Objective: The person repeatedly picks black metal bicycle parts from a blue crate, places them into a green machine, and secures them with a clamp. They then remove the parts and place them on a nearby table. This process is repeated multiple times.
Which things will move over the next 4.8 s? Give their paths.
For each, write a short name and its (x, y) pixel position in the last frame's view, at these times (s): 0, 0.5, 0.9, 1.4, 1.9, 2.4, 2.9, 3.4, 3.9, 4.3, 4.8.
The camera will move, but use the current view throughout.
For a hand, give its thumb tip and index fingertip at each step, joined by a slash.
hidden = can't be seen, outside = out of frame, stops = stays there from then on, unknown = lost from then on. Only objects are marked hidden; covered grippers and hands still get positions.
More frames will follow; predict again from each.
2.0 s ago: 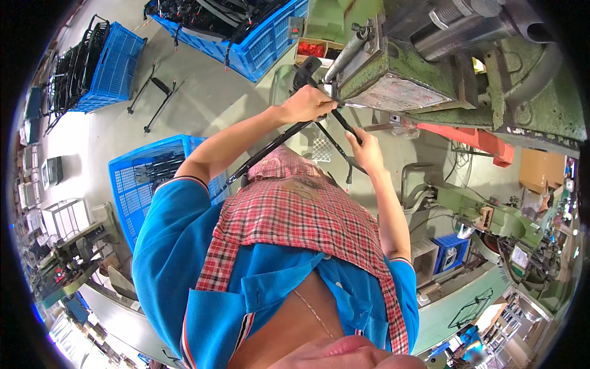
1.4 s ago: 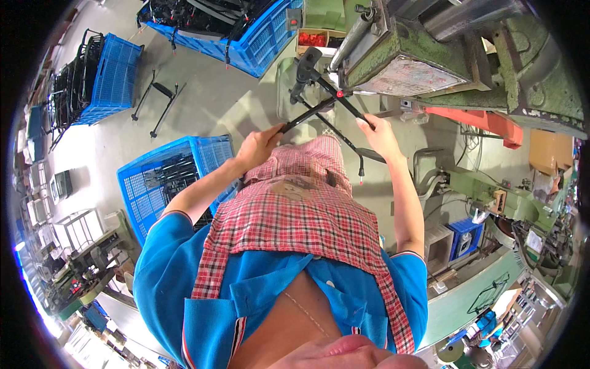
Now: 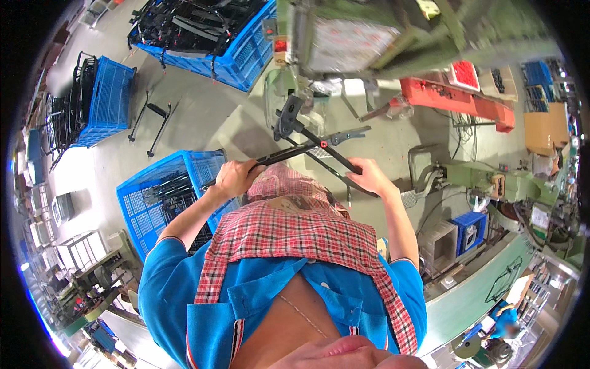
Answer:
black folding tube frame assembly: (313, 149) (478, 223) (477, 213) (473, 204) (489, 191) (489, 191) (475, 191) (467, 196) (473, 194) (490, 195) (491, 193)
left hand: (263, 169)/(256, 167) (432, 208)/(421, 220) (434, 195)/(427, 195) (481, 187)/(489, 190) (497, 181)/(500, 178) (497, 181)/(498, 178) (496, 181)/(494, 177) (491, 179)/(489, 178) (496, 180)/(496, 179) (499, 197)/(495, 191) (489, 189)/(497, 188)
right hand: (350, 174)/(349, 163) (472, 234)/(484, 234) (488, 242)/(492, 243) (475, 214)/(479, 214) (491, 207)/(494, 205) (493, 205)/(496, 202) (478, 208)/(481, 204) (468, 209)/(472, 205) (475, 208)/(480, 204) (488, 200)/(491, 200) (491, 198)/(494, 200)

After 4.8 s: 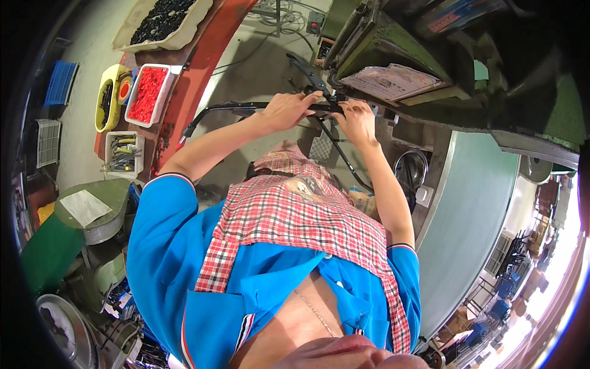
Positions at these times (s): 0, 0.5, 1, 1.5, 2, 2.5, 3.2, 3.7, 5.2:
black folding tube frame assembly: (323, 111) (330, 109) (334, 100) (333, 105) (332, 107) (331, 105) (337, 164) (485, 280) (478, 195)
left hand: (312, 115)/(322, 93) (311, 101)/(332, 90) (312, 98)/(321, 90) (311, 102)/(323, 87) (289, 102)/(300, 91) (287, 103)/(298, 91) (288, 167)/(290, 155) (471, 243)/(483, 246) (261, 157)/(261, 151)
right hand: (333, 114)/(341, 105) (337, 106)/(336, 95) (337, 104)/(338, 90) (341, 107)/(345, 95) (357, 138)/(361, 131) (355, 138)/(361, 132) (364, 205)/(369, 196) (457, 308)/(464, 313) (343, 99)/(346, 98)

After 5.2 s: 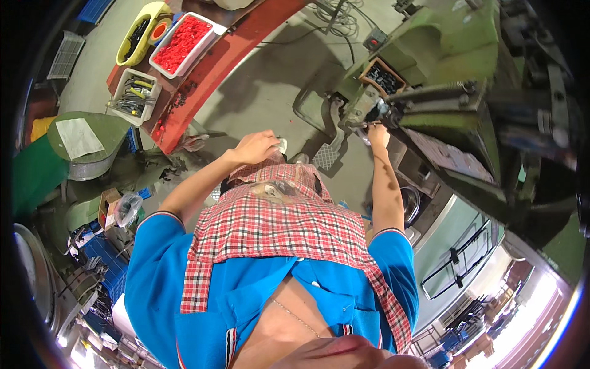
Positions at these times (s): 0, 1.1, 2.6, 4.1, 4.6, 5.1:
black U-shaped handle with plastic end brackets: hidden hidden hidden (387, 362) outside (197, 296)
left hand: (275, 150)/(278, 144) (288, 138)/(289, 137) (121, 246)/(121, 247) (276, 249)/(270, 249) (238, 280)/(238, 274) (207, 305)/(211, 302)
right hand: (371, 122)/(373, 122) (378, 118)/(375, 120) (370, 144)/(377, 144) (381, 339)/(379, 342) (309, 352)/(314, 354) (204, 284)/(207, 277)

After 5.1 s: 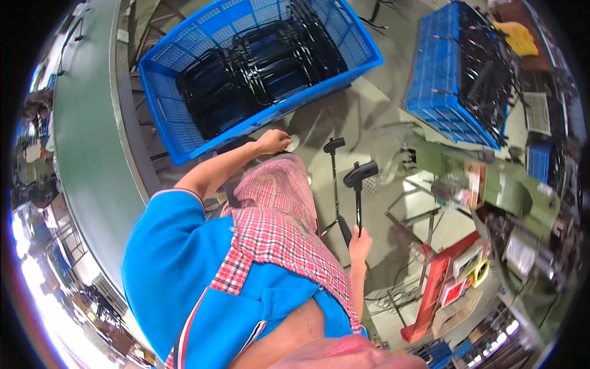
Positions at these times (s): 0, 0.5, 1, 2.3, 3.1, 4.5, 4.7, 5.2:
black U-shaped handle with plastic end brackets: (347, 203) (339, 174) (349, 166) (426, 202) (452, 206) (447, 200) (449, 196) (441, 196)
black tube frame with crossbars: (318, 42) (318, 42) (335, 44) (417, 177) (468, 181) (456, 177) (445, 165) (443, 174)
left hand: (291, 140)/(288, 141) (333, 51)/(329, 52) (341, 44)/(341, 48) (404, 149)/(394, 143) (463, 181)/(458, 172) (459, 174)/(457, 168) (478, 188)/(478, 186) (463, 183)/(462, 186)
right hand: (354, 227)/(356, 234) (341, 191)/(338, 202) (350, 189)/(344, 197) (421, 221)/(428, 213) (448, 220)/(464, 220) (442, 215)/(457, 210) (444, 215)/(459, 210) (436, 210)/(445, 207)

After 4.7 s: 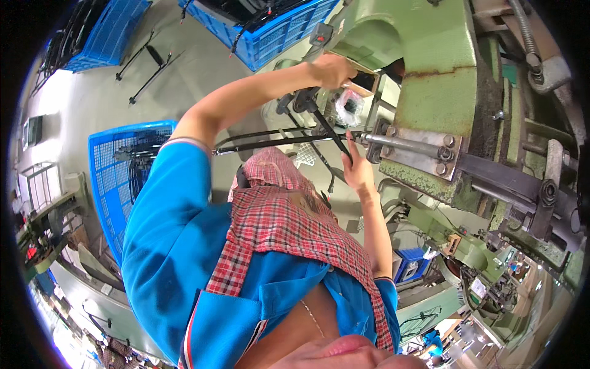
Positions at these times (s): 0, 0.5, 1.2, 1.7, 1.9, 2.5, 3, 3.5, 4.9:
black U-shaped handle with plastic end brackets: (327, 137) (326, 138) (336, 141) (336, 144) (336, 146) (347, 140) (343, 143) (338, 142) (337, 140)
black tube frame with crossbars: (277, 140) (293, 135) (298, 140) (298, 139) (288, 140) (291, 139) (296, 129) (296, 133) (294, 134)
left hand: (348, 83)/(348, 80) (347, 77)/(350, 79) (344, 123)/(339, 129) (341, 142)/(348, 127) (323, 137)/(334, 120) (328, 115)/(347, 113) (314, 121)/(325, 105) (278, 139)/(285, 128) (281, 139)/(286, 128)
right hand: (345, 154)/(352, 134) (337, 155)/(342, 140) (341, 151)/(347, 131) (341, 153)/(351, 129) (343, 157)/(354, 136) (355, 156)/(357, 150) (353, 158)/(355, 153) (350, 159)/(352, 158) (355, 158)/(357, 154)

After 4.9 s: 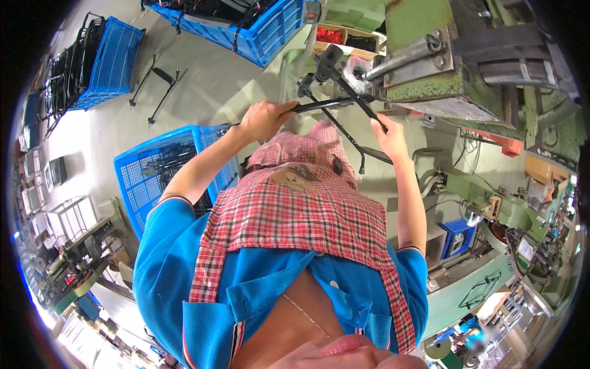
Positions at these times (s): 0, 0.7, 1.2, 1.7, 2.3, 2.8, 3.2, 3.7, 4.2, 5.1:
black U-shaped handle with plastic end brackets: (350, 106) (352, 103) (351, 102) (356, 107) (354, 106) (360, 112) (359, 112) (356, 109) (353, 107) (358, 158)
black tube frame with crossbars: (304, 108) (304, 108) (285, 116) (300, 125) (297, 128) (298, 129) (296, 131) (306, 119) (305, 112) (321, 155)
small red plastic cap: hidden hidden hidden hidden hidden (355, 93) (356, 95) (357, 95) (354, 97) (358, 148)
left hand: (291, 115)/(295, 104) (289, 116)/(295, 106) (299, 68)/(304, 61) (333, 41)/(342, 40) (309, 92)/(306, 86) (359, 102)/(354, 92) (358, 105)/(352, 95) (286, 138)/(292, 121) (279, 127)/(287, 113) (303, 163)/(284, 161)
right hand: (373, 120)/(374, 116) (371, 127)/(373, 125) (373, 128)/(376, 117) (371, 126)/(373, 116) (368, 123)/(370, 114) (370, 121)/(370, 113) (369, 121)/(371, 113) (369, 122)/(371, 114) (371, 121)/(372, 113) (373, 180)/(374, 167)

